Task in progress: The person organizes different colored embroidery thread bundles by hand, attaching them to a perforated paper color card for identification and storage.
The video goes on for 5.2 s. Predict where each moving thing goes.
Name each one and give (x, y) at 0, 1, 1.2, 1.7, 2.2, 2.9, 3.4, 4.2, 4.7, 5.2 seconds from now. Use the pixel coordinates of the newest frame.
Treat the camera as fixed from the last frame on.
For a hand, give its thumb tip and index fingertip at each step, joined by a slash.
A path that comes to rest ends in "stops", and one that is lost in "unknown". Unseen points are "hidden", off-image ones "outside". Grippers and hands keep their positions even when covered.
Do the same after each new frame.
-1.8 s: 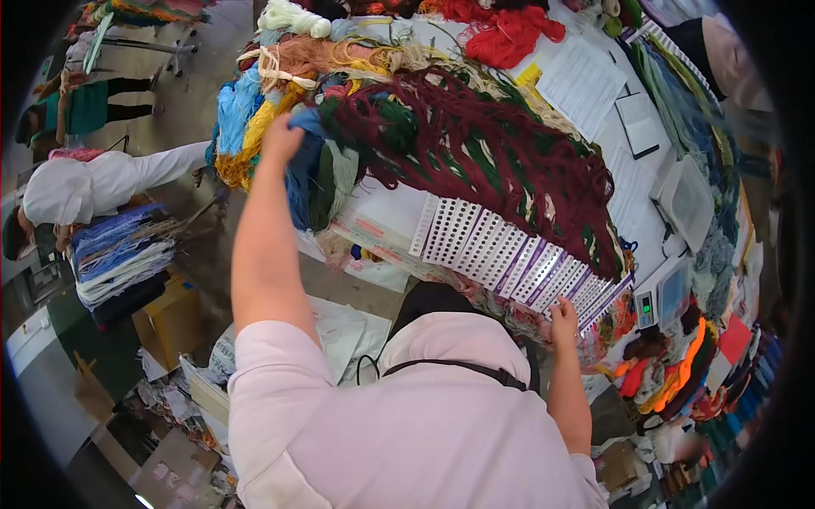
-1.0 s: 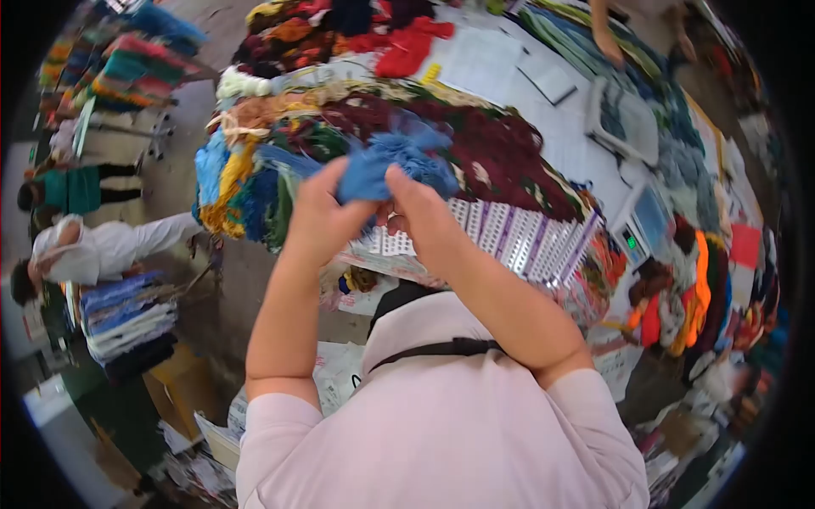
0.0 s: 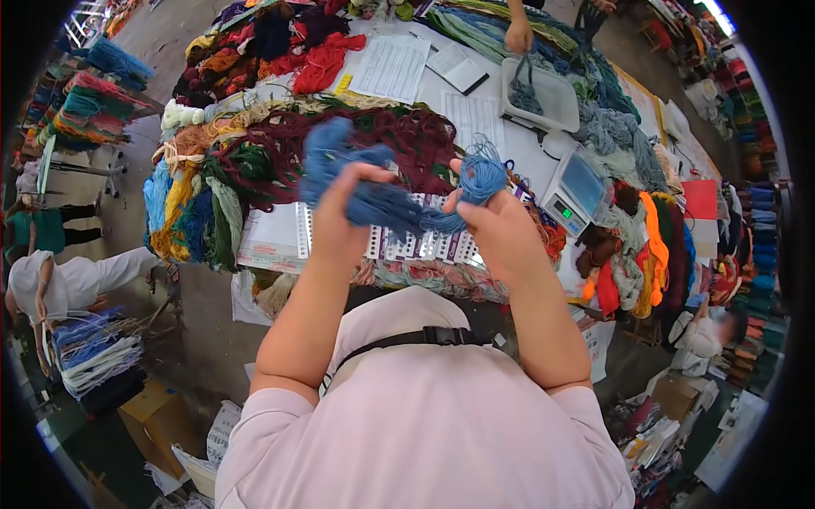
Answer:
large blue thread skein: (346, 172) (216, 219) (197, 206) (224, 204) stops
small blue thread bundle: (479, 181) (433, 202) (420, 224) (351, 205) (355, 205) (432, 253) (449, 237) (466, 243) stops
left hand: (356, 171)/(372, 170) (215, 211)/(218, 214) (198, 187)/(195, 189) (265, 184)/(268, 177) (348, 191)/(344, 184) (420, 226)/(426, 220) (439, 245)/(439, 227) (457, 268)/(453, 254) (446, 242)/(455, 240) (426, 227)/(424, 224)
right hand: (462, 203)/(455, 174) (462, 203)/(448, 196) (436, 199)/(432, 189) (363, 208)/(355, 198) (366, 211)/(351, 204) (444, 242)/(435, 247) (462, 246)/(445, 237) (472, 269)/(474, 261) (477, 258)/(484, 247) (504, 222)/(500, 223)

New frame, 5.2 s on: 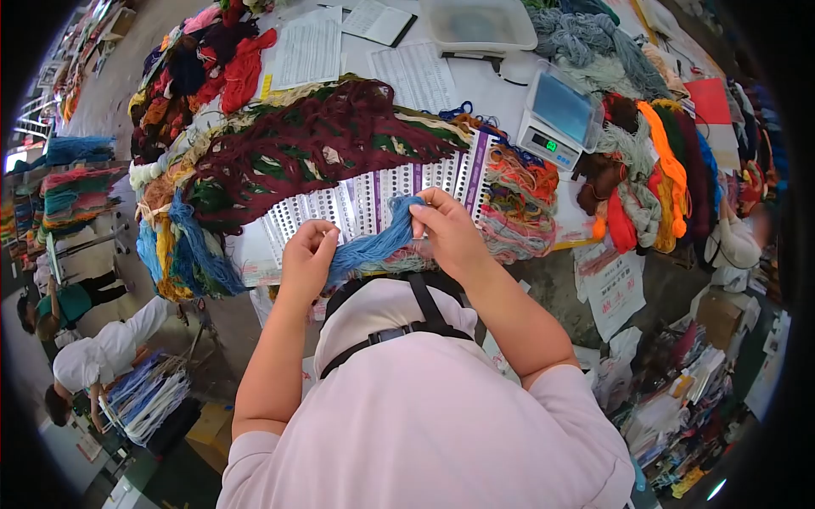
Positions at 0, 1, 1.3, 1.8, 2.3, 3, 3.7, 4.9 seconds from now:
small blue thread bundle: (376, 244) (321, 227) (225, 256) (135, 335) (128, 328) (130, 318) (176, 293) (234, 250)
left hand: (335, 235)/(334, 231) (268, 260)/(276, 254) (222, 301)/(251, 279) (119, 336)/(129, 320) (121, 332)/(126, 314) (131, 319)/(135, 301) (145, 311)/(149, 318) (254, 222)/(259, 220)
right hand: (416, 208)/(413, 210) (409, 151)/(408, 158) (229, 269)/(230, 251) (149, 338)/(147, 331) (144, 338)/(147, 332) (150, 330)/(154, 328) (258, 211)/(260, 217) (259, 218)/(262, 216)

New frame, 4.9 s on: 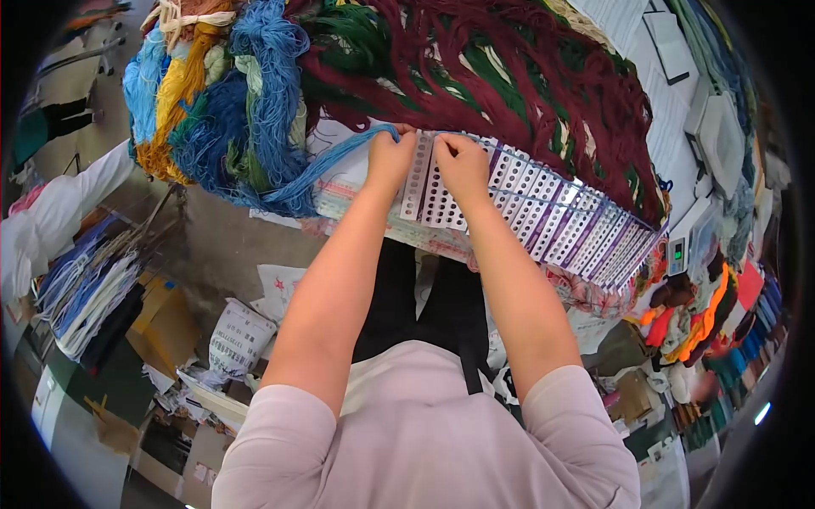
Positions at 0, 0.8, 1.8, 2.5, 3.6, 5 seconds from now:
small blue thread bundle: (337, 155) (338, 150) (217, 137) (304, 256) (321, 297) (340, 154)
left hand: (411, 132)/(413, 131) (419, 138)/(417, 141) (191, 88)/(216, 84) (419, 266)/(513, 214) (419, 338)/(497, 275) (436, 142)/(443, 141)
right hand: (439, 140)/(438, 137) (431, 152)/(431, 140) (454, 143)/(452, 134) (466, 295)/(454, 288) (463, 332)/(459, 329) (451, 143)/(455, 146)

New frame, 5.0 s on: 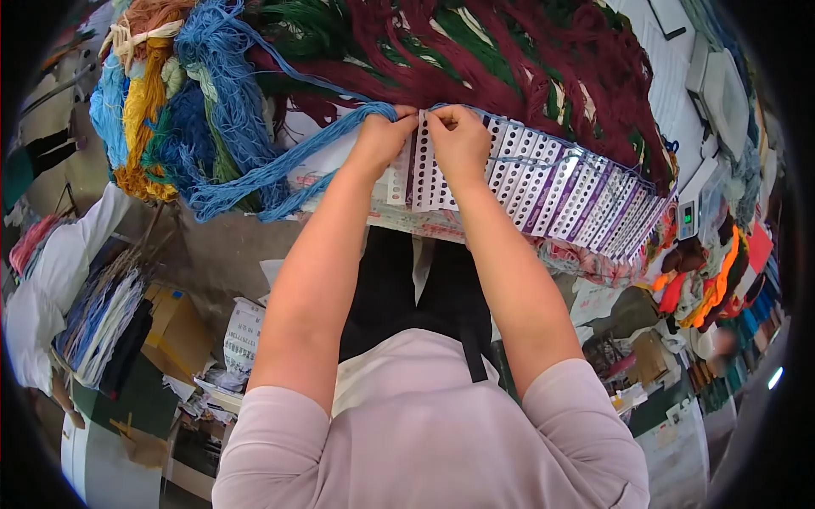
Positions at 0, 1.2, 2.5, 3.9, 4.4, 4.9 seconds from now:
small blue thread bundle: (312, 146) (215, 165) (265, 317) (282, 141) (307, 140) (302, 144)
left hand: (415, 119)/(423, 117) (175, 117)/(181, 123) (361, 388)/(432, 268) (399, 141)/(406, 128) (433, 116)/(435, 120) (388, 131)/(401, 128)
right hand: (432, 119)/(437, 121) (458, 118)/(457, 114) (416, 354)/(391, 337) (533, 147)/(520, 133) (445, 127)/(447, 125) (469, 131)/(468, 120)

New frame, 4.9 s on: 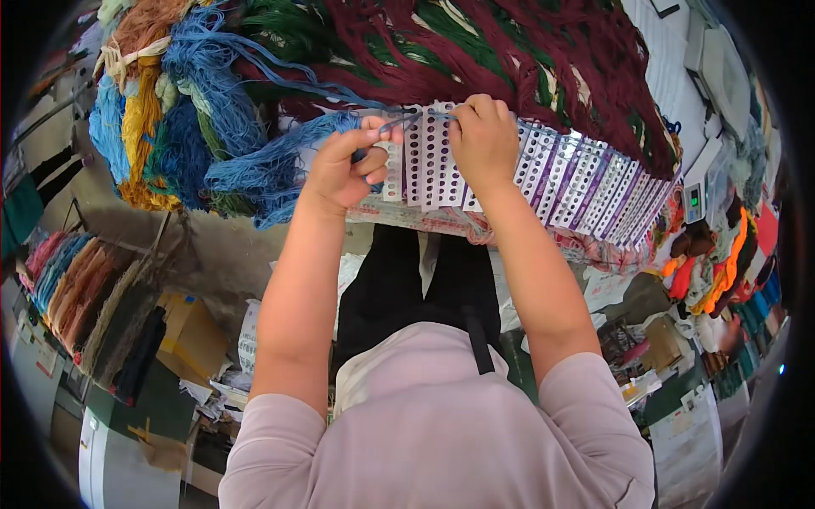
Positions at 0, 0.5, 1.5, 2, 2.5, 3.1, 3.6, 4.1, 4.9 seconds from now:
small blue thread bundle: (290, 150) (291, 171) (383, 300) (341, 351) (323, 332) (239, 162) (312, 193) (338, 115) (305, 113)
left hand: (373, 131)/(386, 127) (297, 102)/(314, 105) (371, 324)/(522, 214) (448, 407)/(514, 297) (435, 434)/(500, 264) (82, 242)/(83, 248) (306, 148)/(316, 160) (436, 127)/(438, 119) (379, 112)/(385, 110)
right hand: (459, 124)/(457, 112) (463, 116)/(460, 105) (491, 336)/(465, 322) (497, 392)/(470, 370) (508, 352)/(507, 348) (729, 299)/(727, 310) (641, 185)/(636, 177) (480, 123)/(475, 124) (473, 120)/(471, 117)

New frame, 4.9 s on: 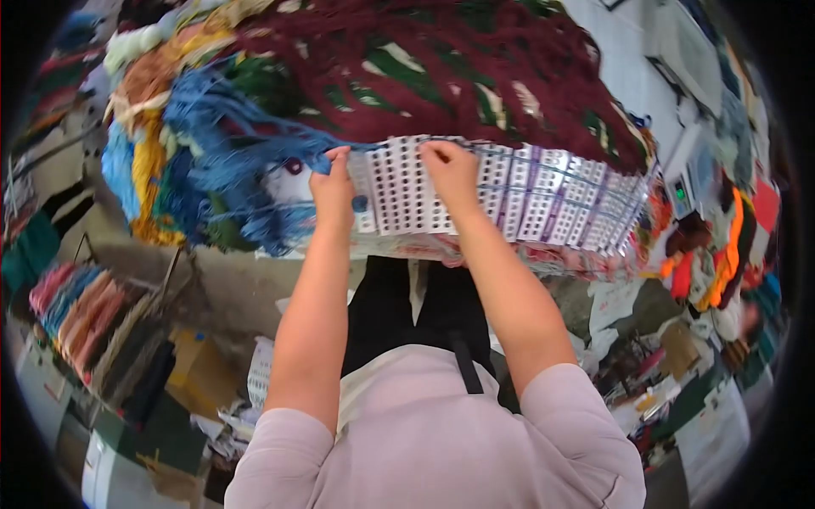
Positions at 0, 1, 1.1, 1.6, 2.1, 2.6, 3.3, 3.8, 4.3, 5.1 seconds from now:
small blue thread bundle: (280, 159) (288, 150) (288, 148) (303, 145) (213, 167) (521, 371) (457, 425) (297, 314) (204, 221) (320, 157)
left hand: (342, 153)/(347, 151) (378, 150)/(379, 148) (349, 154)/(355, 149) (385, 153)/(391, 151) (170, 114)/(167, 78) (565, 438)/(588, 307) (512, 449)/(570, 375) (167, 306)/(176, 340) (134, 200)/(140, 200) (413, 142)/(412, 148)
right hand: (423, 149)/(422, 147) (427, 158)/(427, 146) (434, 160)/(433, 147) (435, 154)/(436, 143) (429, 143)/(431, 143) (505, 400)/(493, 387) (552, 435)/(525, 427) (650, 362)/(636, 361) (715, 263)/(713, 247) (428, 159)/(428, 149)

